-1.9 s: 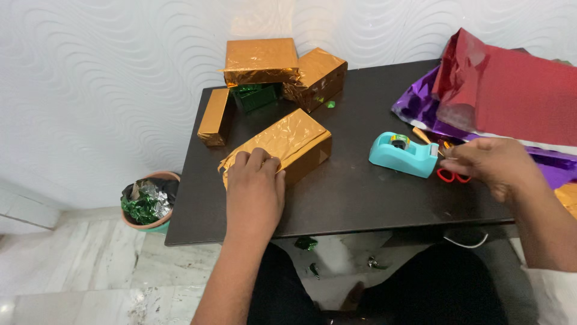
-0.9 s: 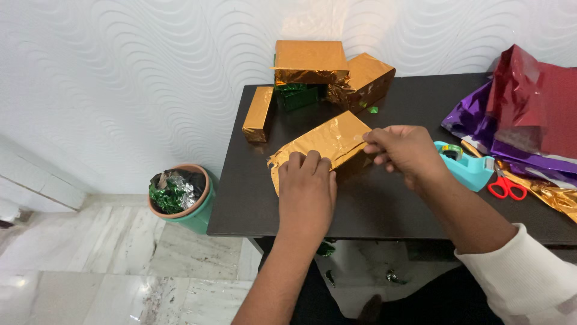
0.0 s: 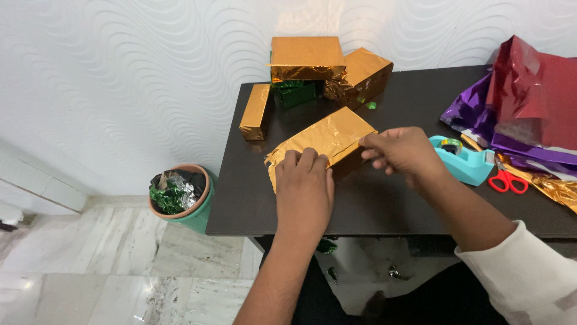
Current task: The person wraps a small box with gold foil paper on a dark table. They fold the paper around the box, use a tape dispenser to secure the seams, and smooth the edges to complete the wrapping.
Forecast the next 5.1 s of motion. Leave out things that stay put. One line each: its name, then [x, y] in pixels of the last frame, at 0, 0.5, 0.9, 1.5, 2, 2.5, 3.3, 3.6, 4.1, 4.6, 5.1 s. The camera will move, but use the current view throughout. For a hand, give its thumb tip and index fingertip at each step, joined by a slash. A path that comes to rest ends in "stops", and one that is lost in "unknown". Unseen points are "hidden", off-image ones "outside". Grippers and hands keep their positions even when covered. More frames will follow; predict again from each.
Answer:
turquoise tape dispenser: [463, 162] [463, 162] [463, 162] [463, 162] [463, 162] [442, 164] [438, 160] [440, 157] [441, 168] [444, 144] [428, 134]
left hand: [330, 172]/[325, 160] [328, 174]/[322, 160] [323, 176]/[318, 162] [316, 167]/[312, 153] [337, 165]/[333, 146] [419, 176]/[414, 134] [417, 173]/[414, 139] [418, 171]/[413, 134] [412, 182]/[409, 143] [414, 160]/[411, 118] [401, 151]/[405, 115]
right hand: [364, 139]/[367, 148] [368, 158]/[384, 158] [357, 156]/[349, 137] [370, 162]/[375, 126] [505, 167]/[521, 176] [497, 180]/[499, 167] [533, 193]/[551, 157] outside outside [572, 124]/outside [442, 137]/[446, 124]

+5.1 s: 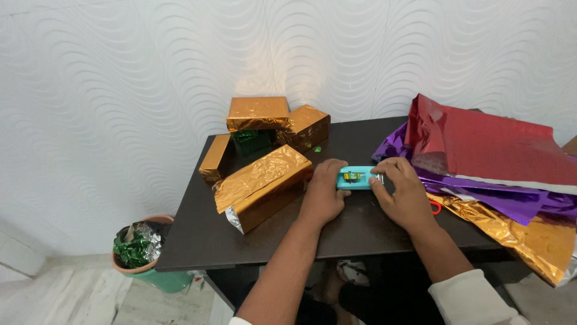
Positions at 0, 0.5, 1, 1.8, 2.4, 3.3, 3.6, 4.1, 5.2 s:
turquoise tape dispenser: [359, 178] [355, 180] [352, 175] [360, 185] [361, 184] [357, 185] [356, 185] [349, 186] [296, 188]
piece of clear tape: hidden hidden hidden hidden hidden [377, 181] [377, 179] [375, 182] [308, 187]
left hand: [347, 194]/[345, 164] [335, 192]/[347, 168] [334, 189]/[346, 163] [334, 195]/[345, 171] [336, 195]/[343, 171] [338, 197]/[342, 171] [341, 198]/[342, 172] [336, 198]/[339, 171] [268, 199]/[263, 185]
right hand: [372, 180]/[375, 170] [366, 184]/[371, 176] [365, 182]/[370, 177] [370, 186]/[379, 189] [375, 184]/[383, 188] [384, 178]/[390, 173] [378, 180]/[383, 178] [376, 181]/[380, 179] [325, 190]/[327, 173]

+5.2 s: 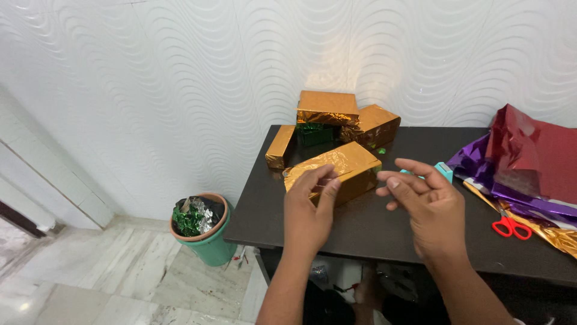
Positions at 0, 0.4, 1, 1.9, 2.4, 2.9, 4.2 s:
turquoise tape dispenser: [427, 175] [427, 175] [427, 175] [427, 175] [427, 175] [427, 175] [429, 147]
piece of clear tape: [375, 177] [364, 186] [361, 185] [352, 177] [336, 167] [338, 167] hidden
left hand: [334, 182]/[330, 169] [361, 191]/[351, 162] [359, 188]/[349, 162] [349, 181]/[349, 155] [334, 159]/[335, 138] [336, 159]/[333, 149] [405, 168]/[397, 136]
right hand: [396, 182]/[397, 166] [380, 189]/[383, 171] [376, 191]/[381, 174] [361, 185]/[361, 177] [347, 168]/[348, 170] [344, 169]/[350, 174] [442, 142]/[443, 149]

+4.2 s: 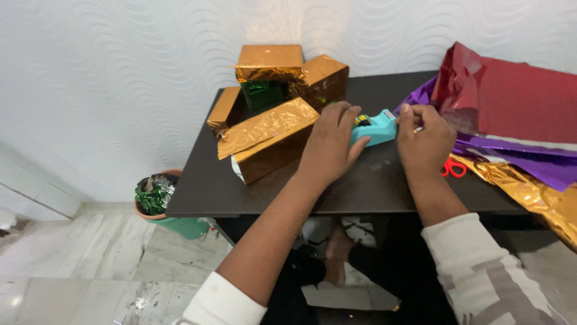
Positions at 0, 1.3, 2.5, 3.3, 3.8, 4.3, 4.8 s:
turquoise tape dispenser: [372, 129] [382, 120] [378, 131] [378, 132] [377, 132] [375, 130] [366, 128]
left hand: [368, 141]/[356, 107] [357, 148]/[361, 115] [354, 153]/[361, 121] [353, 153]/[359, 123] [349, 154]/[359, 123] [355, 154]/[362, 120] [357, 148]/[350, 110]
right hand: [405, 108]/[407, 115] [397, 124]/[392, 114] [403, 123]/[404, 124] [405, 124]/[409, 118] [417, 116]/[417, 115] [424, 114]/[424, 111] [425, 112]/[423, 105]

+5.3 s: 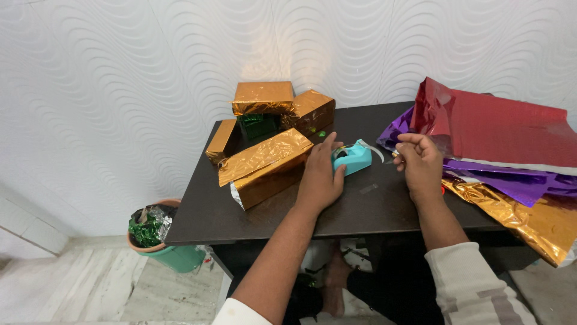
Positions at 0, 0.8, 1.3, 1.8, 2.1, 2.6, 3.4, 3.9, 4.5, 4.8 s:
turquoise tape dispenser: [351, 159] [351, 164] [347, 181] [346, 192] [346, 192] [353, 191] [355, 184] [358, 180] [361, 181] [361, 186]
piece of clear tape: [386, 161] [390, 148] [388, 143] [374, 151] [374, 157] [374, 161] stops
left hand: [343, 168]/[333, 135] [337, 158]/[336, 151] [323, 175]/[324, 158] [370, 147]/[367, 134] [368, 159]/[367, 149] [367, 162]/[365, 164] [365, 163]/[358, 160] [367, 160]/[362, 155] stops
right hand: [400, 145]/[400, 139] [405, 143]/[409, 135] [400, 131]/[401, 125] [384, 147]/[383, 136] [384, 153]/[385, 142] [383, 157]/[386, 150] [384, 156]/[382, 152] [382, 154]/[381, 150] [380, 156]/[380, 149] [378, 162]/[378, 154]

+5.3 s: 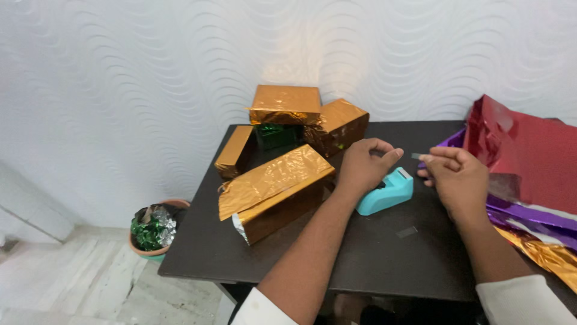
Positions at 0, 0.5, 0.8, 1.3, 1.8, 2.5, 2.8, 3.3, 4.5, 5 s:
long box partly wrapped in gold foil: [275, 191] [288, 179] [297, 174] [298, 178] [288, 166] [290, 183] [291, 181] [292, 193] [291, 207] [289, 208]
left hand: [402, 154]/[392, 154] [276, 191]/[250, 160] [260, 192]/[243, 169] [253, 209]/[251, 171] [267, 209]/[249, 173] [264, 184]/[254, 166] [262, 175]/[260, 168] [256, 168]/[255, 151] [267, 168]/[263, 145] [273, 173]/[259, 146]
right hand: [428, 157]/[431, 152] [444, 141]/[452, 137] [312, 216]/[301, 180] [303, 211]/[285, 178] [304, 186]/[307, 150] [318, 177]/[313, 148] [315, 178]/[310, 150] [318, 182]/[321, 133] [306, 171]/[296, 166] [303, 177]/[293, 169]

